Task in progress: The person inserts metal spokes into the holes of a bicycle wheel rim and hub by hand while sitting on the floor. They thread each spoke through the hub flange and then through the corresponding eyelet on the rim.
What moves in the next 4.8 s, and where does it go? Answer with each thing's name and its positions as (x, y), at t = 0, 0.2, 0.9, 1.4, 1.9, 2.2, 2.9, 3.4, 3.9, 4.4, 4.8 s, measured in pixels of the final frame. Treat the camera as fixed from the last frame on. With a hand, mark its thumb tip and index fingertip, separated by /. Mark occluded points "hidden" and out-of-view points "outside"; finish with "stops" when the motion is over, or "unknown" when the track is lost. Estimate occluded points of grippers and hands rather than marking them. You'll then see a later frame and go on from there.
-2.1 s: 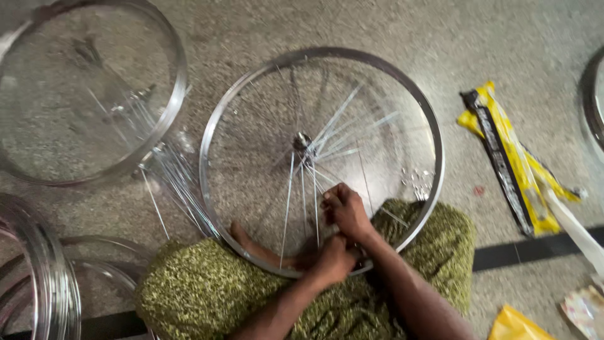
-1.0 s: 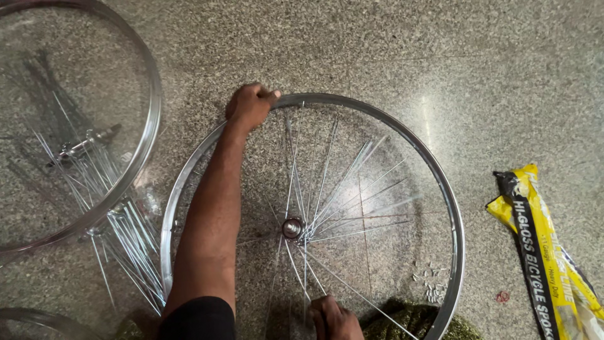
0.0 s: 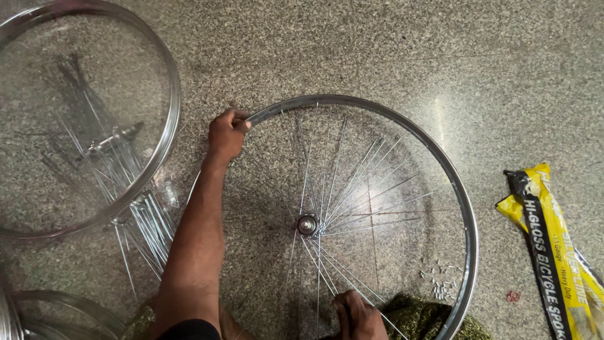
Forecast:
partly laced bicycle wheel with chrome rim, hub and spokes: (323, 234) (324, 234) (339, 229) (339, 231) (348, 236) (340, 229) (341, 217) (342, 220) (341, 222) (345, 212) (354, 218)
left hand: (248, 122)/(246, 116) (247, 123)/(246, 117) (270, 203)/(267, 202) (354, 325)/(352, 295) (332, 315)/(334, 298) (240, 178)/(248, 164) (246, 163)/(247, 155) (245, 185)/(247, 176) (252, 211)/(253, 208) (373, 302)/(373, 303) (396, 330)/(393, 326)
right hand: (336, 303)/(335, 301) (340, 304)/(338, 303) (348, 292)/(350, 291) (358, 290)/(359, 288) (363, 302)/(363, 307) (356, 300)/(359, 308) (354, 301)/(357, 309) (351, 300)/(355, 310) (353, 297)/(357, 308) (394, 307)/(390, 303) outside

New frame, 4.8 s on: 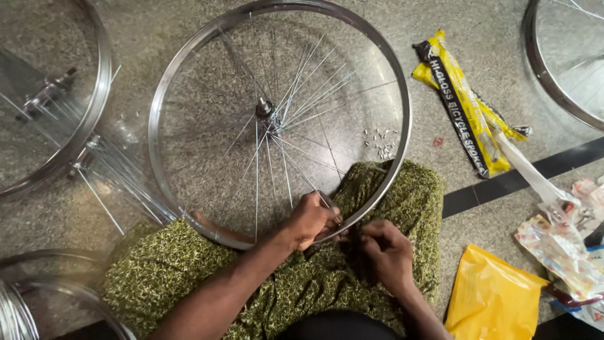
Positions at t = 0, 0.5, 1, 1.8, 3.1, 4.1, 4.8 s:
left hand: (338, 207)/(336, 206) (351, 216)/(346, 214) (348, 219)/(345, 215) (347, 221)/(343, 217) (343, 218)/(329, 212) (341, 223)/(336, 231) (341, 223)/(333, 234)
right hand: (368, 233)/(364, 230) (358, 235)/(360, 238) (353, 238)/(356, 240) (357, 235)/(360, 238) (347, 231)/(354, 228) (343, 232)/(348, 230) (340, 229)/(347, 227)

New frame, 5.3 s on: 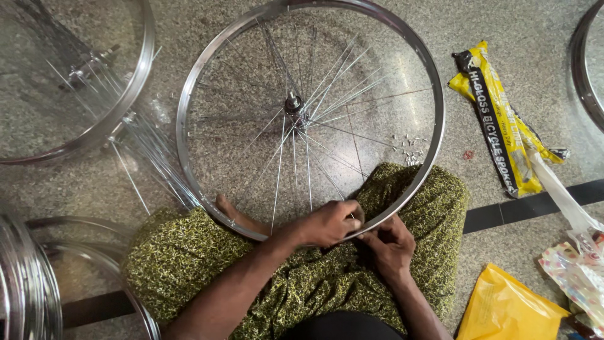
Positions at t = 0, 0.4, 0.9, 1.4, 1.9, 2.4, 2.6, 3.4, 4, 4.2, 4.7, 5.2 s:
partly laced bicycle wheel with chrome rim, hub and spokes: (310, 121) (305, 122) (311, 123) (308, 118) (312, 119) (311, 121) (311, 120) (310, 118) (294, 97) (301, 89) (292, 85) (284, 79)
left hand: (361, 224)/(355, 229) (358, 219)/(352, 225) (358, 217)/(351, 226) (361, 220)/(348, 229) (366, 219)/(355, 228) (365, 220)/(350, 232) (365, 220)/(354, 230) (363, 220)/(353, 225) (316, 158)/(313, 153) (309, 153)/(309, 150) (292, 172)/(286, 160) (299, 123)/(283, 112)
right hand: (362, 234)/(368, 229) (363, 228)/(369, 229) (363, 232)/(367, 230) (360, 232)/(361, 230) (364, 230)/(367, 230) (364, 230)/(368, 229) (365, 233)/(368, 230) (360, 231)/(365, 228) (332, 209)/(335, 209) (315, 202)/(319, 202) (328, 184)/(329, 183) (328, 132)/(327, 121)

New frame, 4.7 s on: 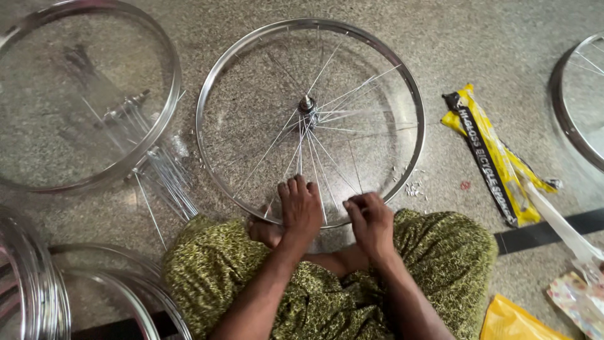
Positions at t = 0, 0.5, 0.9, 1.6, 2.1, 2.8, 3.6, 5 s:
left hand: (312, 198)/(306, 187) (317, 154)/(303, 146) (320, 163)/(310, 158) (318, 164)/(310, 159) (318, 165)/(310, 160) (323, 167)/(314, 156) (331, 161)/(327, 158) (356, 194)/(353, 196)
right hand: (347, 205)/(347, 205) (342, 162)/(339, 154) (327, 108)/(317, 104) (320, 101)/(306, 96) (341, 102)/(341, 97) (341, 130)/(343, 123) (340, 156)/(339, 156) (394, 196)/(397, 195)

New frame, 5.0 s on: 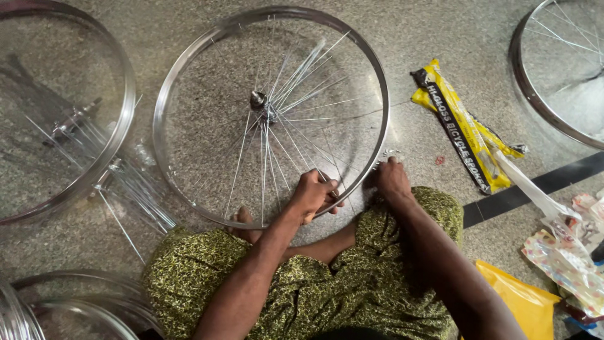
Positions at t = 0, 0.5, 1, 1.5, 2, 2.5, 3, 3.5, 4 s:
left hand: (334, 180)/(331, 183) (340, 177)/(337, 179) (342, 179)/(337, 180) (345, 181)/(341, 183) (349, 185)/(343, 186) (346, 189)/(338, 189) (342, 190)/(338, 195) (347, 188)/(341, 198) (343, 185)/(340, 192)
right hand: (374, 177)/(378, 174) (421, 149)/(419, 146) (399, 164)/(392, 159) (368, 202)/(363, 199) (357, 204)/(358, 204) (354, 199)/(359, 196) (351, 199)/(357, 197) (352, 196)/(358, 195) (352, 193)/(359, 193)

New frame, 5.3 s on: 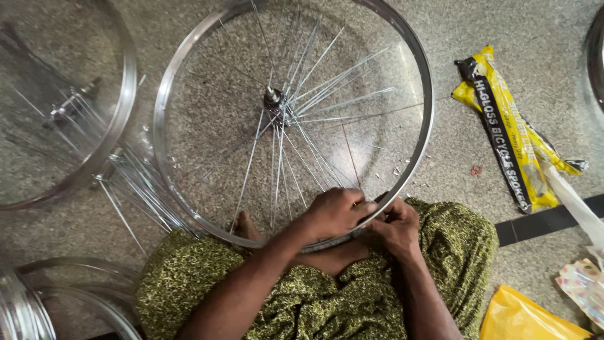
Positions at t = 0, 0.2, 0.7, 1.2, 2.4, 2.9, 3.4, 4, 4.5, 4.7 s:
partly laced bicycle wheel with chrome rim, hub and spokes: (292, 116) (291, 116) (293, 114) (295, 114) (271, 123) (295, 129) (319, 135) (318, 136) (311, 138) (308, 139)
left hand: (369, 209)/(360, 216) (369, 207)/(355, 217) (370, 209)/(361, 216) (365, 213)/(361, 216) (325, 206)/(320, 210) (352, 227)/(348, 222) (362, 228)/(358, 226) (362, 247)/(361, 248) outside outside
right hand: (368, 217)/(376, 213) (368, 215)/(376, 211) (366, 220)/(375, 214) (366, 226)/(374, 223) (355, 225)/(351, 224) (397, 241)/(389, 235) (403, 241)/(399, 236) (325, 183)/(325, 190) (320, 196)/(320, 202) (319, 198)/(321, 206)

